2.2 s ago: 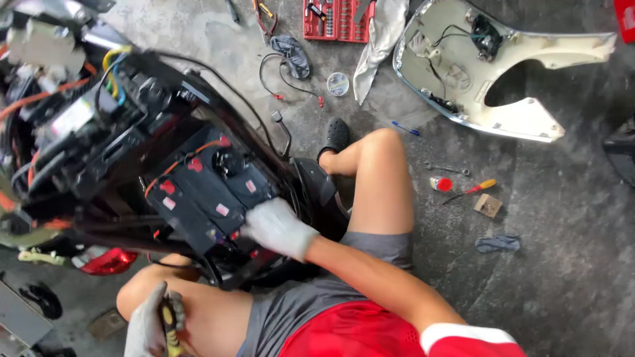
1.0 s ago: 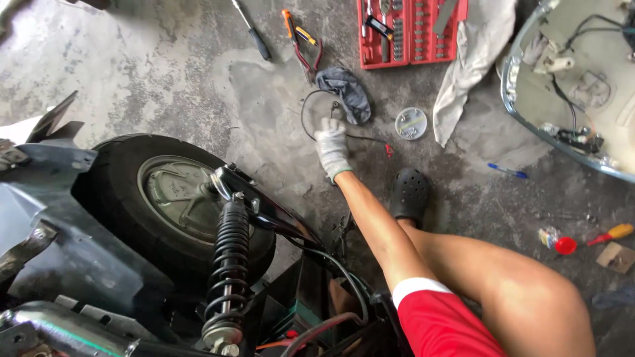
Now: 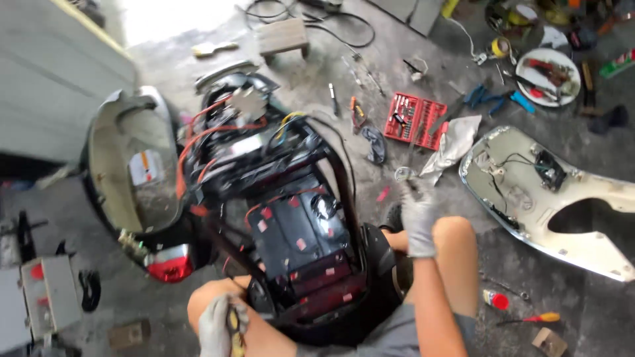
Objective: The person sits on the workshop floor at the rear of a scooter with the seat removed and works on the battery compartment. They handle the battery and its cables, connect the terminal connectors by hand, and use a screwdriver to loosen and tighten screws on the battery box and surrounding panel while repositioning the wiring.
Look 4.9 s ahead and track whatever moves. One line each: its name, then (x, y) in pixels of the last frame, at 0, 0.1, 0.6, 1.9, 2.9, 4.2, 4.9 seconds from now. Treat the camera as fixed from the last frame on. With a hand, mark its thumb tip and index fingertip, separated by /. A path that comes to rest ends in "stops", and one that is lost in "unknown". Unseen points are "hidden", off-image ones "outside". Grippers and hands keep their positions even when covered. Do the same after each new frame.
yellow and grey screwdriver: (236, 335) (242, 335) outside outside outside outside outside
short black battery cable with red terminal cap: (412, 186) (435, 171) (279, 96) outside outside outside outside
left hand: (224, 296)/(239, 300) (223, 295)/(239, 298) (207, 336)/(226, 324) outside outside outside outside
right hand: (398, 181)/(405, 177) (415, 188)/(424, 181) (235, 148)/(245, 145) outside outside (325, 207)/(323, 200) (318, 198)/(324, 187)

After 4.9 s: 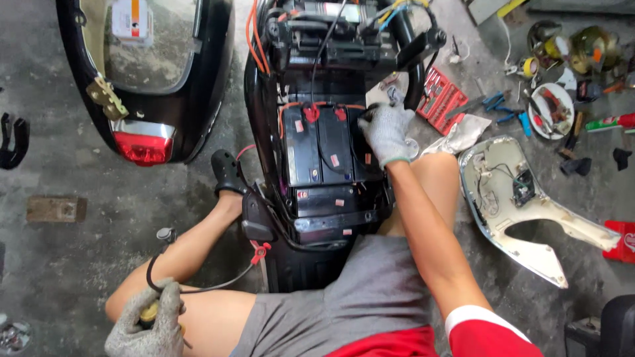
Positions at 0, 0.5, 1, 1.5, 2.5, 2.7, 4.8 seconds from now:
yellow and grey screwdriver: (151, 315) (160, 334) (170, 349) (168, 350) (280, 331) (284, 334) hidden
short black battery cable with red terminal cap: (181, 291) (183, 307) (183, 318) (182, 321) (303, 293) (309, 295) (344, 318)
left hand: (177, 293)/(169, 290) (177, 301)/(172, 305) (175, 309)/(172, 314) (177, 315)/(170, 318) (304, 311)/(293, 301) (310, 315)/(299, 304) unknown
right hand: (359, 125)/(367, 118) (357, 124)/(358, 120) (356, 128)/(359, 124) (359, 121)/(367, 117) (393, 211)/(390, 205) (394, 224)/(382, 214) (367, 282)/(358, 263)

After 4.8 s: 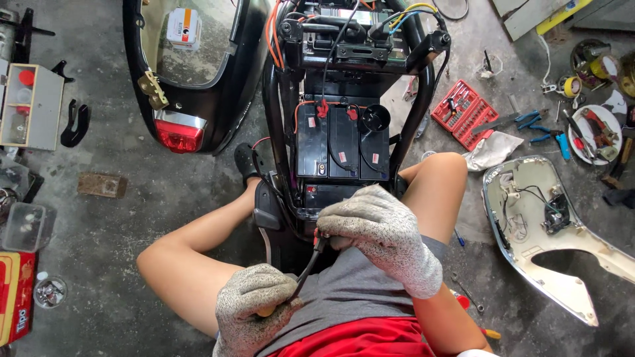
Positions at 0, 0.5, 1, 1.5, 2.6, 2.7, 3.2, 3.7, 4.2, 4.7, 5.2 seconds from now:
yellow and grey screwdriver: hidden hidden hidden hidden (288, 181) (285, 177) (271, 169) (242, 186) (299, 164) (307, 157) (308, 157)
short black battery cable with red terminal cap: (307, 272) (306, 271) (313, 272) (323, 267) (325, 174) (318, 170) (295, 163) (300, 170) (314, 172) (319, 171) hidden
small silver terminal bolt: hidden hidden hidden (363, 231) (366, 184) (361, 180) (339, 175) (323, 171) stops
right hand: (335, 245)/(324, 222) (335, 241)/(328, 226) (342, 243)/(338, 228) (369, 240)/(369, 219) (370, 198)/(372, 180) (365, 191)/(366, 176) (335, 173)/(337, 166) (325, 175)/(329, 169) stops

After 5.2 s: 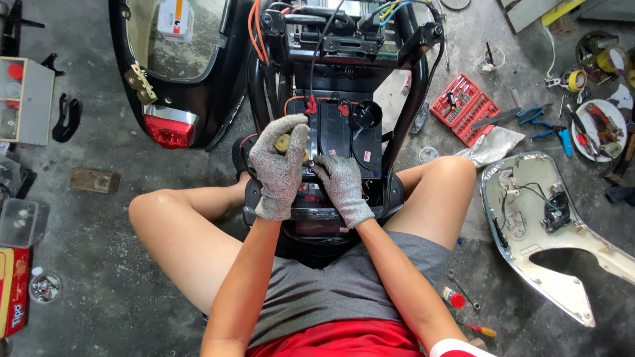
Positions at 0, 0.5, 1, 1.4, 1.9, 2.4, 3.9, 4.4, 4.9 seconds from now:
yellow and grey screwdriver: (290, 148) (294, 145) (322, 137) hidden hidden hidden hidden hidden hidden
left hand: (304, 128)/(301, 119) (312, 128)/(311, 120) (338, 139)/(322, 116) (327, 161)/(330, 147) (326, 152)/(328, 138) (325, 153)/(325, 138) (314, 155)/(313, 135) (316, 154)/(318, 143) (309, 145)/(307, 137)

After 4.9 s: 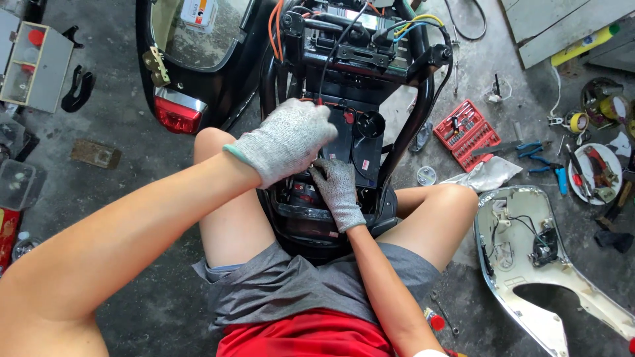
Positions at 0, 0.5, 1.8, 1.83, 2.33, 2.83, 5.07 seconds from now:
yellow and grey screwdriver: hidden hidden hidden hidden (311, 152) (300, 162) hidden
left hand: (313, 151)/(312, 143) (315, 158)/(313, 143) (325, 166)/(320, 142) (328, 163)/(317, 138) (327, 167)/(307, 143) (315, 165)/(303, 149) unknown
right hand: (311, 170)/(316, 165) (310, 171)/(316, 165) (308, 176)/(316, 172) (308, 175)/(315, 173) (306, 180)/(308, 173) (306, 177)/(309, 171) (370, 133)/(381, 132)

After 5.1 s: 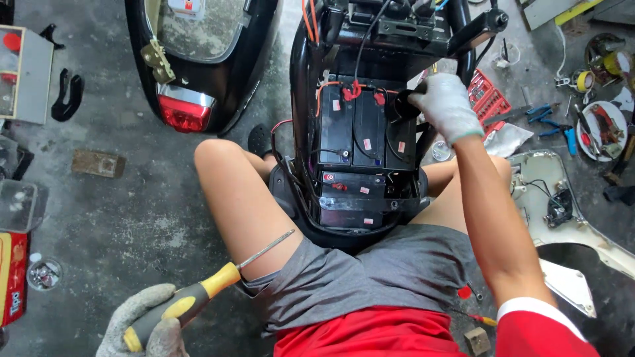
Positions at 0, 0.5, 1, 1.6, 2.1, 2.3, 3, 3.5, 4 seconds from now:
yellow and grey screwdriver: hidden (240, 251) (243, 239) (182, 176) (253, 155) (262, 138) (323, 121) (271, 180) (245, 194)
short black battery cable with red terminal cap: (319, 151) (319, 151) (319, 151) (317, 142) (324, 141) (330, 136) (332, 131) (333, 128) (329, 125)
right hand: (411, 98)/(422, 95) (421, 205)/(421, 205) (352, 211)/(353, 199) (354, 182)/(349, 177) (358, 181)/(355, 177) (354, 187)/(351, 185) (358, 183)/(355, 178) (335, 178)/(337, 172) (346, 174)/(346, 169)

